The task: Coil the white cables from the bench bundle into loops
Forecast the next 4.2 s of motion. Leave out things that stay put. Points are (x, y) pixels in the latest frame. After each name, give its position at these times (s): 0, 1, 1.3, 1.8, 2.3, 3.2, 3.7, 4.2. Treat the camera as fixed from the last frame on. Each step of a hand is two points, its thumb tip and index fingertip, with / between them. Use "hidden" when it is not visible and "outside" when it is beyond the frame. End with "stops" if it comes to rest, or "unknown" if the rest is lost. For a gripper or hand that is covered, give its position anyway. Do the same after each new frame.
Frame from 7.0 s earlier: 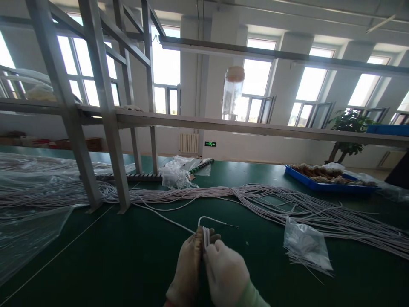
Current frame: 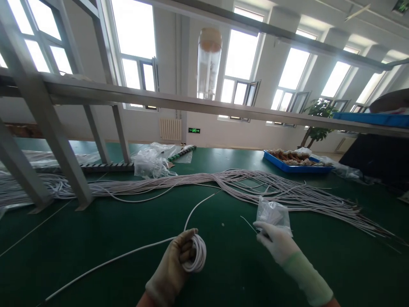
white cable: (199, 252) (206, 264) (205, 262) (202, 272) (207, 270) (207, 258) (205, 260) (204, 263)
thin white twist tie: (250, 225) (196, 252) (195, 253) hidden hidden (214, 234) (213, 236) (214, 238)
left hand: (199, 265)/(193, 232) (206, 274)/(204, 242) (208, 266)/(206, 241) (205, 267)/(203, 243) unknown
right hand: (261, 238)/(255, 235) (212, 255)/(208, 259) (207, 261)/(203, 240) (206, 251)/(202, 235) (214, 246)/(204, 236) (221, 219)/(214, 221) (217, 243)/(211, 245) (220, 245)/(212, 244)

